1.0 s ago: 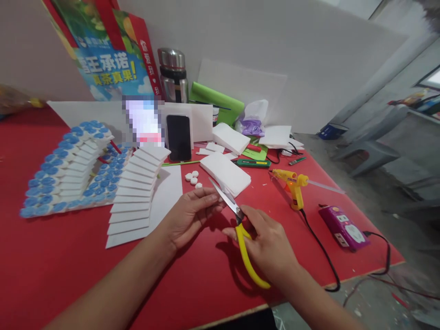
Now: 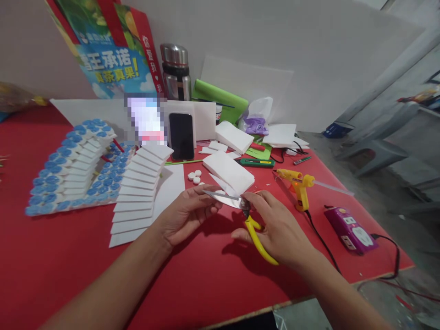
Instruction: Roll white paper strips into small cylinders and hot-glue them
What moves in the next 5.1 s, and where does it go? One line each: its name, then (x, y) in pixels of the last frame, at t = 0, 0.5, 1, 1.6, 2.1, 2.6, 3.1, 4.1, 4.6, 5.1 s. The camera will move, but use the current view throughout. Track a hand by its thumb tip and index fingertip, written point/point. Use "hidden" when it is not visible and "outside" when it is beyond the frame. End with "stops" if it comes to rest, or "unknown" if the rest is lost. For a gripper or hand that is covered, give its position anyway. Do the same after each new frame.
yellow-handled scissors: (247, 218) (247, 219) (246, 221) (250, 223) (280, 202) (254, 216) (244, 220) (255, 216) (241, 218) (245, 220)
small white paper roll: hidden hidden hidden (221, 200) (219, 197) (218, 193) (217, 193) (214, 192) (216, 195) (217, 199)
left hand: (219, 200)/(219, 190) (218, 201)/(218, 191) (219, 203)/(217, 194) (221, 202)/(221, 195) (220, 203)/(221, 187) (220, 199)/(218, 187) (221, 198)/(219, 188) (215, 187)/(213, 190) (218, 192)/(215, 195) (219, 194)/(218, 197)
right hand: (230, 235)/(240, 201) (231, 230)/(240, 202) (231, 232)/(240, 203) (236, 229)/(244, 209) (268, 204)/(275, 200) (238, 229)/(248, 205) (229, 229)/(240, 204) (238, 228)/(248, 203) (225, 234)/(236, 201) (233, 225)/(242, 205)

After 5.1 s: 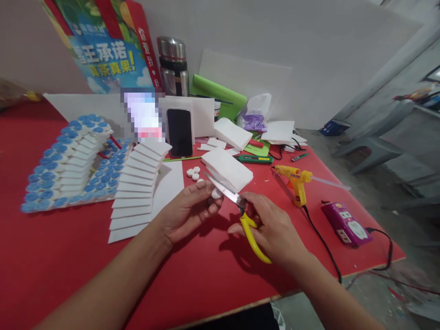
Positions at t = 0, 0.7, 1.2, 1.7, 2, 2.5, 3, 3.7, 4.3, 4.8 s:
yellow-handled scissors: (244, 214) (267, 198) (264, 195) stops
small white paper roll: (217, 193) (216, 189) (204, 186) (194, 184) (190, 183) stops
left hand: (218, 189)/(217, 192) (218, 193)/(216, 183) (197, 182)/(200, 181) (191, 182)/(191, 186) (190, 184)/(192, 181) (188, 177)/(191, 175) (186, 179)/(194, 175) (202, 178)/(203, 175) (197, 183)/(200, 179) (189, 184)/(191, 182)
right hand: (233, 220)/(241, 200) (268, 203)/(274, 204) (235, 163)/(228, 165) (223, 189)/(210, 183) (217, 186)/(217, 189) (235, 177)/(231, 179) (202, 182)/(199, 183) (205, 175)/(206, 177) (202, 183)/(205, 182) (202, 184)/(201, 179)

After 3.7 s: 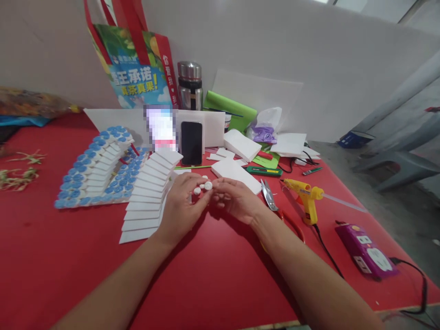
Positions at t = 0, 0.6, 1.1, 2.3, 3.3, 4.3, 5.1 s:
thin white paper sheet: (236, 174) (236, 174) (236, 174) (232, 175) (212, 200) (236, 200) (234, 213)
left hand: (209, 188)/(210, 185) (204, 192)/(208, 188) (196, 191)/(199, 189) (201, 189)/(201, 189) (208, 184)/(198, 173) (206, 190)/(206, 189) (218, 195)/(212, 203)
right hand: (212, 185)/(213, 186) (208, 192)/(212, 191) (209, 192)/(208, 188) (233, 186)/(239, 182) (216, 185)/(220, 188) (233, 184)/(230, 185) (216, 202)/(220, 198)

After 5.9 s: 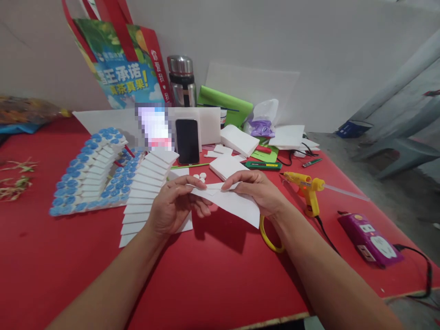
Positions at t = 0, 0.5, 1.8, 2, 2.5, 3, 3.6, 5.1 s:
thin white paper sheet: (230, 201) (227, 201) (229, 194) (234, 207) (246, 213) (255, 218) (249, 224) (218, 196)
left hand: (200, 188)/(205, 189) (206, 185)/(209, 184) (201, 187)/(201, 184) (208, 193)/(208, 189) (217, 197)/(213, 193) (217, 198)/(219, 198) (213, 197)/(215, 197) (213, 191)/(213, 199)
right hand: (232, 190)/(225, 188) (235, 186)/(237, 182) (256, 182)/(241, 185) (256, 165)/(244, 167) (212, 199)/(220, 203) (219, 195)/(224, 200) (218, 195)/(224, 199) (218, 197)/(220, 197)

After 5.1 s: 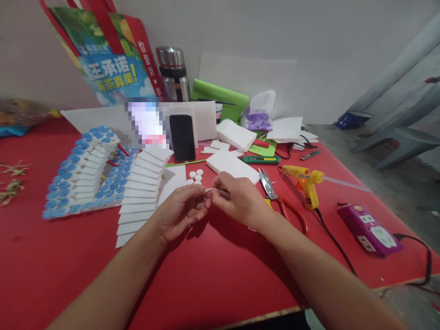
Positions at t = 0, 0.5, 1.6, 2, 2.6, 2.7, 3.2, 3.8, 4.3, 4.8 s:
thin white paper sheet: (214, 192) (240, 223) (233, 210) (234, 218) (236, 220) (235, 224) (236, 221) (237, 218) (237, 217) (236, 226)
left hand: (209, 188)/(209, 196) (213, 188)/(208, 194) (207, 186)/(213, 189) (209, 188)/(214, 188) (209, 186)/(212, 196) (207, 185)/(210, 198) (212, 188)/(215, 189) (208, 188)/(217, 184) (210, 186)/(213, 184) (209, 187)/(210, 186)
right hand: (214, 194)/(216, 194) (210, 190)/(214, 192) (207, 181)/(213, 186) (208, 187)/(213, 190) (208, 192)/(211, 199) (208, 192)/(209, 199) (211, 188)/(213, 191) stops

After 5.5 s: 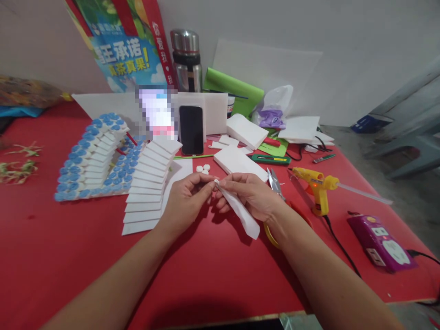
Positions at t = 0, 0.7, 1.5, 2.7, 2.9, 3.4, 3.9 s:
thin white paper sheet: (240, 210) (229, 225) (241, 215) (234, 211) (235, 208) (229, 207) (231, 206)
right hand: (218, 182)/(222, 187) (212, 185)/(212, 189) (212, 183)/(219, 188) (215, 181)/(212, 196) (212, 184)/(215, 192) stops

